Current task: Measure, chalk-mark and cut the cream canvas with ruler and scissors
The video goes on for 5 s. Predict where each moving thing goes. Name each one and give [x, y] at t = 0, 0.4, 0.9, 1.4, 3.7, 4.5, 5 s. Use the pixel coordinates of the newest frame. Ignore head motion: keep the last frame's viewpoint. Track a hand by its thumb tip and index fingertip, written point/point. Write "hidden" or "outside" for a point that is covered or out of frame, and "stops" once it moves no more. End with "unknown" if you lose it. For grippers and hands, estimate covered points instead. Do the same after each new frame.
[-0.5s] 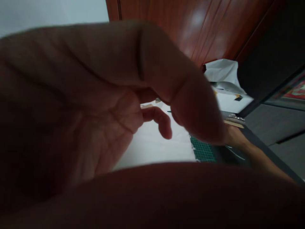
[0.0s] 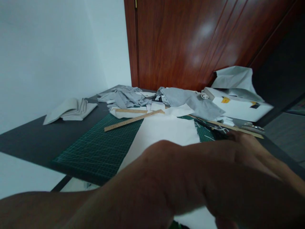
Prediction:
cream canvas piece: [164, 135] [164, 135] [164, 135] [159, 156] [211, 110] [215, 105] [167, 119]
right hand: [225, 137]/[226, 137] [226, 140]/[227, 140] [221, 138]/[222, 134] [223, 137]/[221, 132] unknown

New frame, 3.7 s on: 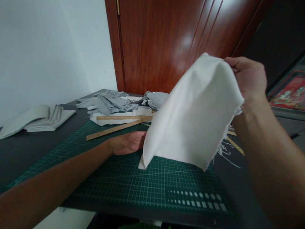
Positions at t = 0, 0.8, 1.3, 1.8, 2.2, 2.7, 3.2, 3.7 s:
cream canvas piece: [191, 114] [196, 110] [150, 125] [143, 135] [143, 135] [147, 152] [147, 153] [148, 147]
left hand: [144, 148]/[157, 139] [158, 125]/[157, 123] [106, 130]/[112, 122] [124, 156]/[129, 154] [129, 151]/[127, 156] [137, 140]/[138, 141] [167, 125]/[167, 121] [165, 121]/[165, 115]

